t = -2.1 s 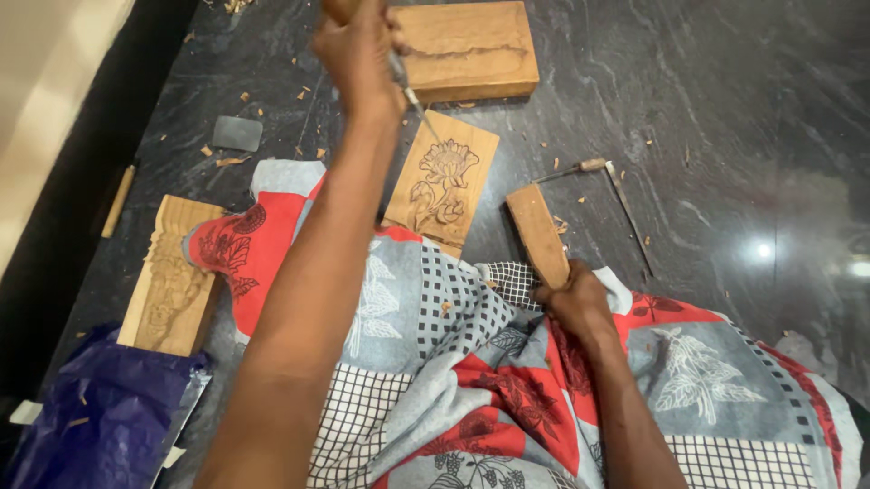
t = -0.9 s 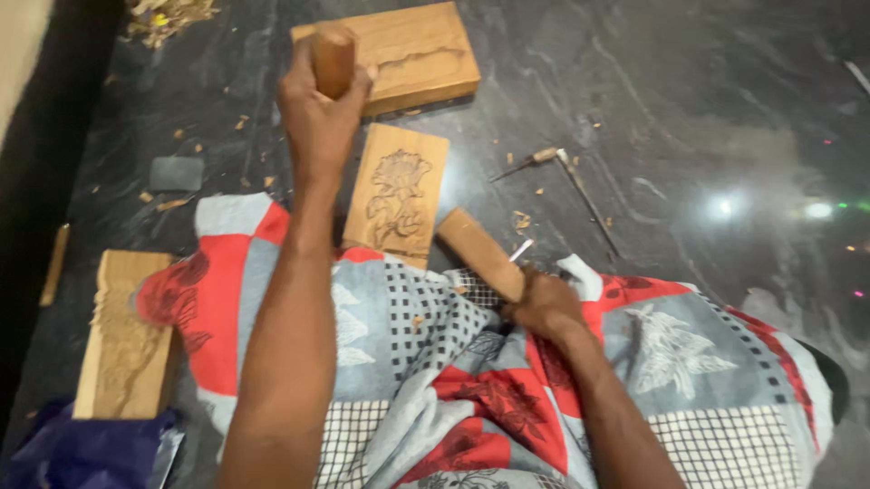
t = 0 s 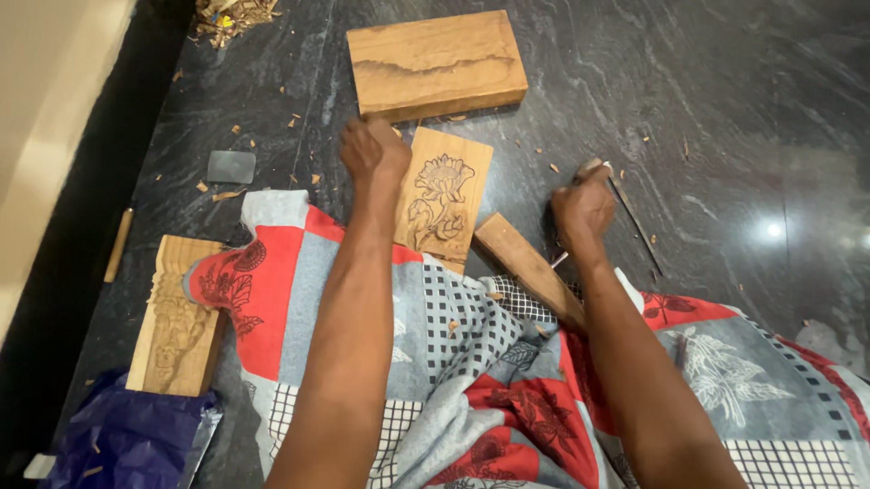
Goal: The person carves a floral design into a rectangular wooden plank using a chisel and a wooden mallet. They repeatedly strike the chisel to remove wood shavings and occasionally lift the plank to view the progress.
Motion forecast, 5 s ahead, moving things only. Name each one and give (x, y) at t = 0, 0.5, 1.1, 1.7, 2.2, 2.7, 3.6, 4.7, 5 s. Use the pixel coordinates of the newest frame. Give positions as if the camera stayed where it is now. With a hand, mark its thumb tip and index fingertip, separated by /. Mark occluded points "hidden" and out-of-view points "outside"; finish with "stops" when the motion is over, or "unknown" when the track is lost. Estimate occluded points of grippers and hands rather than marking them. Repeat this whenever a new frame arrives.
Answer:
wide chisel with light wooden handle: (386, 151) (390, 188) stops
thin chisel with dark wooden handle: (582, 174) (554, 208) (379, 122) (415, 140) (443, 161) (444, 163) (439, 167) (460, 174) (459, 170)
wooden block mallet: (527, 269) (527, 269) (527, 269) (518, 259) (528, 266) (528, 266) (528, 270) (572, 234) (595, 224)
left hand: (389, 135)/(377, 126) (492, 185)/(495, 182) (398, 128)/(394, 121) (428, 140)/(418, 138) (455, 167)/(449, 162) (454, 169)/(453, 165) (450, 177)/(451, 169) (457, 182)/(465, 170) (460, 178)/(463, 171)
right hand: (571, 184)/(587, 179) (549, 217)/(547, 217) (489, 173)/(492, 149) (536, 267)/(545, 244) (536, 299)/(553, 271) (537, 300)/(554, 274) (535, 304)/(553, 282) (562, 283)/(590, 261) (575, 271)/(601, 247)

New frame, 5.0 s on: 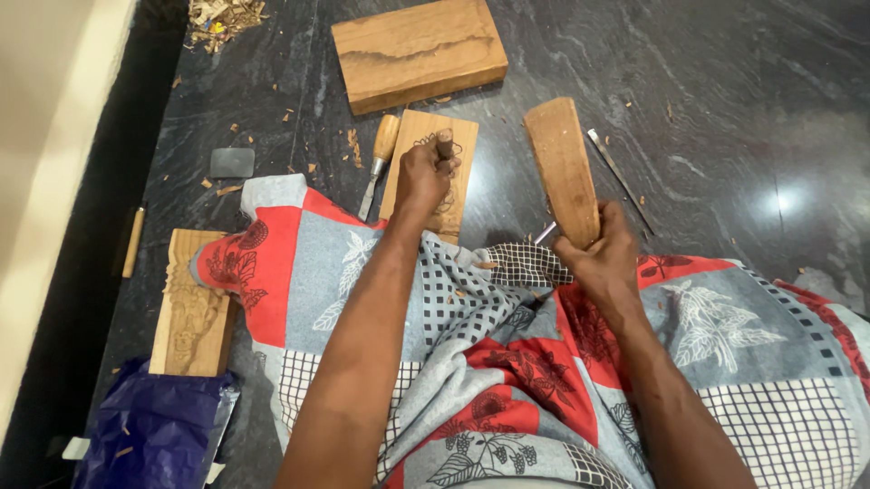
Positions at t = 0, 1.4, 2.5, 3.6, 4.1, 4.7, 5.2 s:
thin chisel with dark wooden handle: (444, 151) (420, 146) (439, 115) (456, 121) (470, 127) (455, 116) (456, 122)
wooden block mallet: (565, 179) (572, 191) (539, 238) (538, 231) (618, 80) (609, 158) (599, 163)
left hand: (447, 160)/(450, 152) (435, 153)/(433, 143) (457, 97)/(451, 105) (469, 120)/(463, 114) (482, 134)/(471, 121) (468, 113)/(462, 111) (469, 122)/(463, 116)
right hand: (560, 234)/(585, 210) (562, 244)/(591, 231) (526, 262)/(534, 262) (525, 258)/(532, 257) (564, 143)/(593, 119) (580, 209)/(606, 191) (574, 216)/(597, 200)

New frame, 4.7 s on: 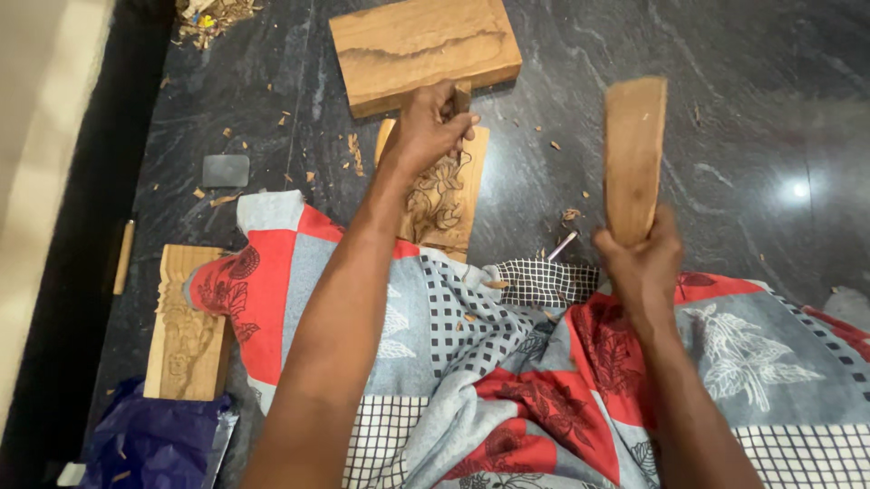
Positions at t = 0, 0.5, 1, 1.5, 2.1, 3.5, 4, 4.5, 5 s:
thin chisel with dark wooden handle: (459, 121) (460, 126) (480, 139) (487, 144) (461, 119) (477, 145) (460, 128) (463, 136) (466, 136)
wooden block mallet: (633, 170) (622, 175) (656, 139) (762, 77) (576, 163) (564, 134) (612, 165) (597, 166) (596, 165)
left hand: (475, 117)/(467, 114) (475, 126)/(469, 120) (491, 149)/(479, 140) (495, 152)/(487, 143) (478, 127)/(473, 128) (477, 156)/(478, 157) (466, 132)/(473, 125) (464, 144)/(468, 137) (466, 144)/(472, 141)
right hand: (600, 226)/(629, 205) (593, 234)/(619, 215) (615, 207)/(648, 186) (662, 125)/(724, 93) (560, 219)/(594, 201) (546, 198)/(585, 176) (580, 219)/(627, 201) (574, 222)/(613, 214) (573, 221)/(614, 209)

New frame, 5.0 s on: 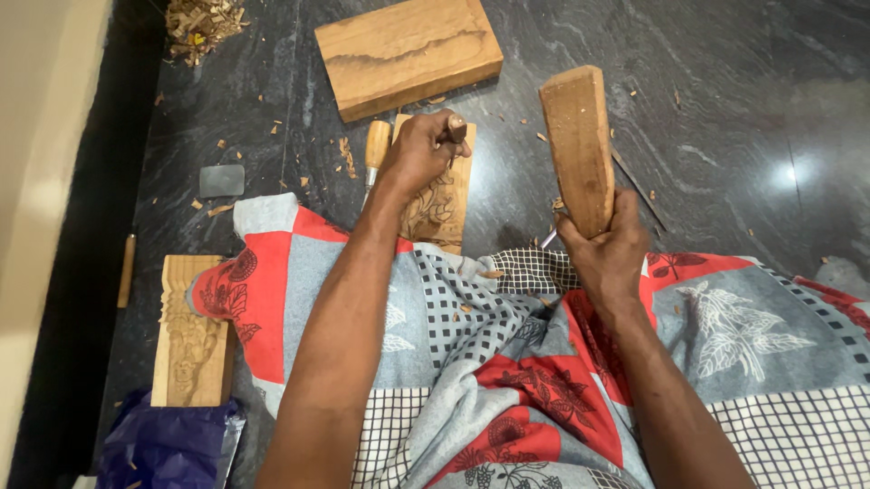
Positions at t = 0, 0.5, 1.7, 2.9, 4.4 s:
wooden block mallet: (580, 158) (518, 145) (584, 144) (588, 143) (599, 143)
left hand: (455, 145)/(460, 141) (462, 148)/(474, 137) (469, 142)/(459, 133) (445, 144)/(447, 136) (452, 130)/(452, 119)
right hand: (562, 213)/(601, 199) (534, 199)/(559, 174) (561, 204)/(612, 193) (570, 205)/(602, 184) (578, 205)/(611, 186)

